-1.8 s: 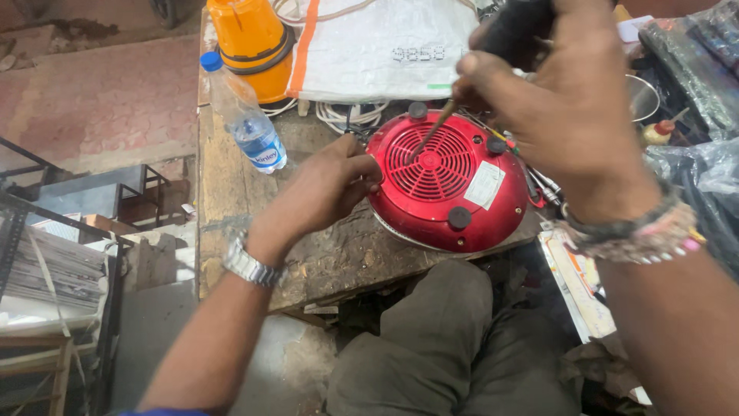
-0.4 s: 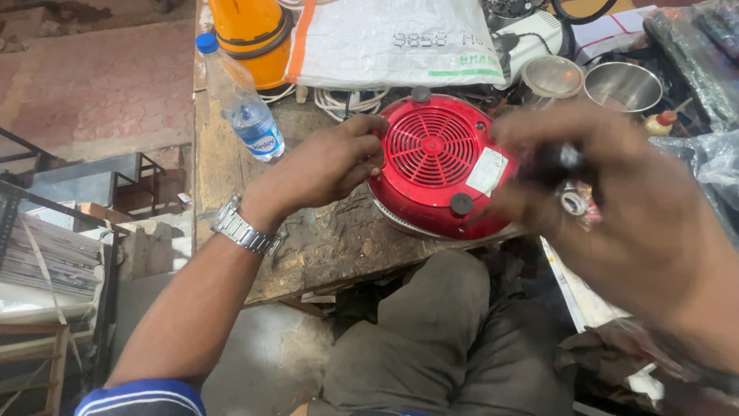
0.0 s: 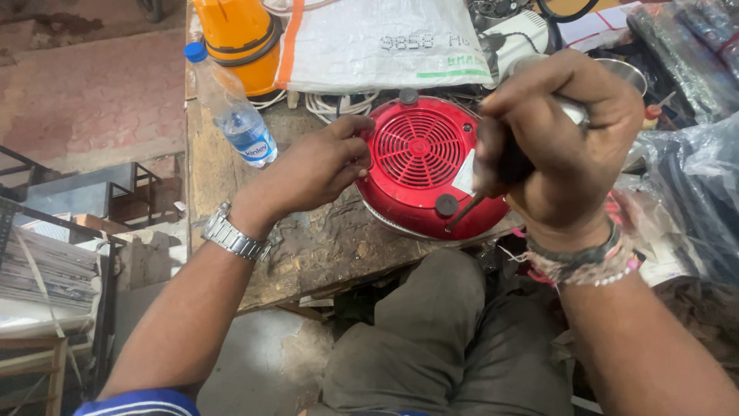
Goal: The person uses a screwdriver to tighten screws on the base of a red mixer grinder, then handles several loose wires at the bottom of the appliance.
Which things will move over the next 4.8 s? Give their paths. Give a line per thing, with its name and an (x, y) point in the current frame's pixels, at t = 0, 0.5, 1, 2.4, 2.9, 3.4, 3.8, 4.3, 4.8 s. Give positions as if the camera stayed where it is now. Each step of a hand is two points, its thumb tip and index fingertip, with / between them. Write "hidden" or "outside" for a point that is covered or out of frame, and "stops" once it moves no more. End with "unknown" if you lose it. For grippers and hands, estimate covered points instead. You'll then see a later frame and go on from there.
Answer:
red mixer grinder: (431, 171) (430, 169) (433, 172) (424, 178) (421, 185) stops
screwdriver with black and orange handle: (494, 179) (490, 167) (495, 169) (511, 180) (505, 198) (504, 203) (502, 205) (590, 171) (573, 141)
left hand: (365, 171)/(371, 159) (364, 170)/(368, 157) (364, 171)/(369, 159) (427, 120)/(404, 96) (446, 118)/(426, 110) (425, 122)/(420, 107) (421, 112)/(422, 97) (422, 109)/(425, 84) (423, 113)/(421, 88)
right hand: (529, 96)/(508, 102) (515, 94)/(509, 92) (531, 69)/(508, 60) (475, 184)/(506, 170) (468, 194)/(497, 178) (468, 196)/(499, 180) (469, 196)/(498, 178) (612, 116)/(596, 136) (692, 67)/(628, 108)

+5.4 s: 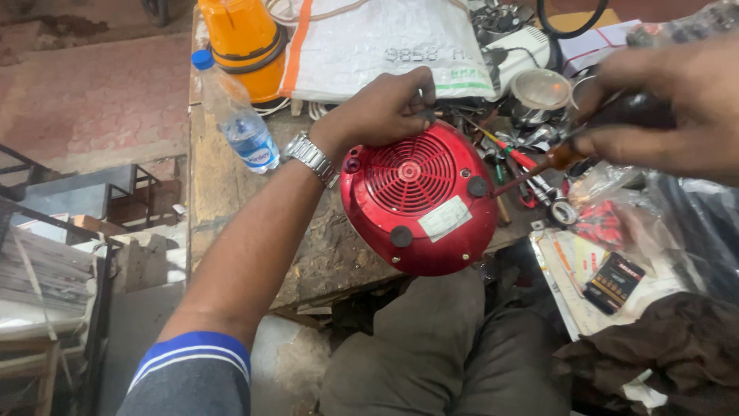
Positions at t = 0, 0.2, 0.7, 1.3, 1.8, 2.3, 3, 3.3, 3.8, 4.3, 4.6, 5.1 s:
red mixer grinder: (419, 198) (421, 194) (420, 191) (432, 171) (428, 175) (430, 177) (429, 185) stops
screwdriver with black and orange handle: (572, 151) (568, 144) (567, 122) (549, 50) (400, 99) (397, 100) (365, 129) (397, 57) (393, 64) (369, 91) (398, 61) (380, 71)
left hand: (426, 122)/(424, 98) (430, 120)/(427, 95) (428, 116)/(424, 94) (391, 110)/(376, 87) (396, 112)/(371, 88) (399, 117)/(375, 87) (388, 111)/(379, 98) (389, 110)/(385, 120) (381, 91)/(373, 111) (375, 78)/(379, 108) (378, 66)/(379, 108) (381, 70)/(381, 107)
right hand: (588, 144)/(582, 119) (567, 144)/(576, 91) (553, 89)/(568, 67) (552, 46)/(577, 32) (422, 85)/(431, 18) (398, 61)/(447, 44) (345, 105)/(350, 61) (389, 39)/(395, 33) (364, 22)/(382, 34) (360, 75)/(363, 37) (384, 4)/(386, 6) (349, 68)/(341, 33)

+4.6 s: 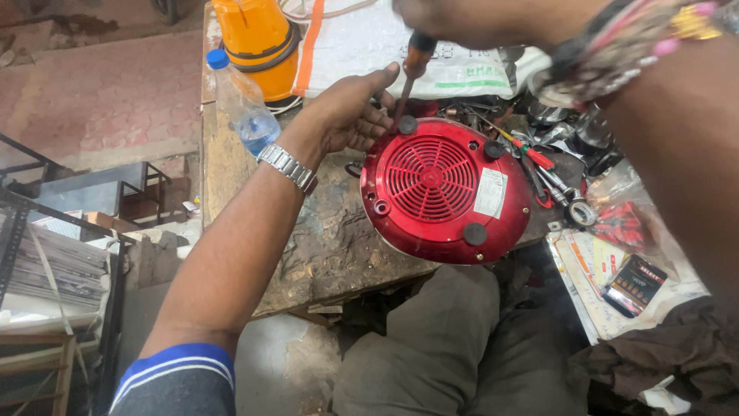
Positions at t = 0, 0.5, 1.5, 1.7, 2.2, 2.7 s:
screwdriver with black and orange handle: (417, 60) (401, 72) (400, 62) (436, 39) (601, 115) hidden
left hand: (395, 65)/(394, 107) (398, 70)/(397, 107) (415, 140)/(411, 118) (415, 133)/(412, 125) (410, 123)/(398, 128) (412, 123)/(404, 98)
right hand: (405, 2)/(406, 4) (371, 69)/(362, 33) (397, 32)/(392, 17) (426, 29)/(420, 22) (629, 116)/(639, 101) (526, 182)/(527, 159)

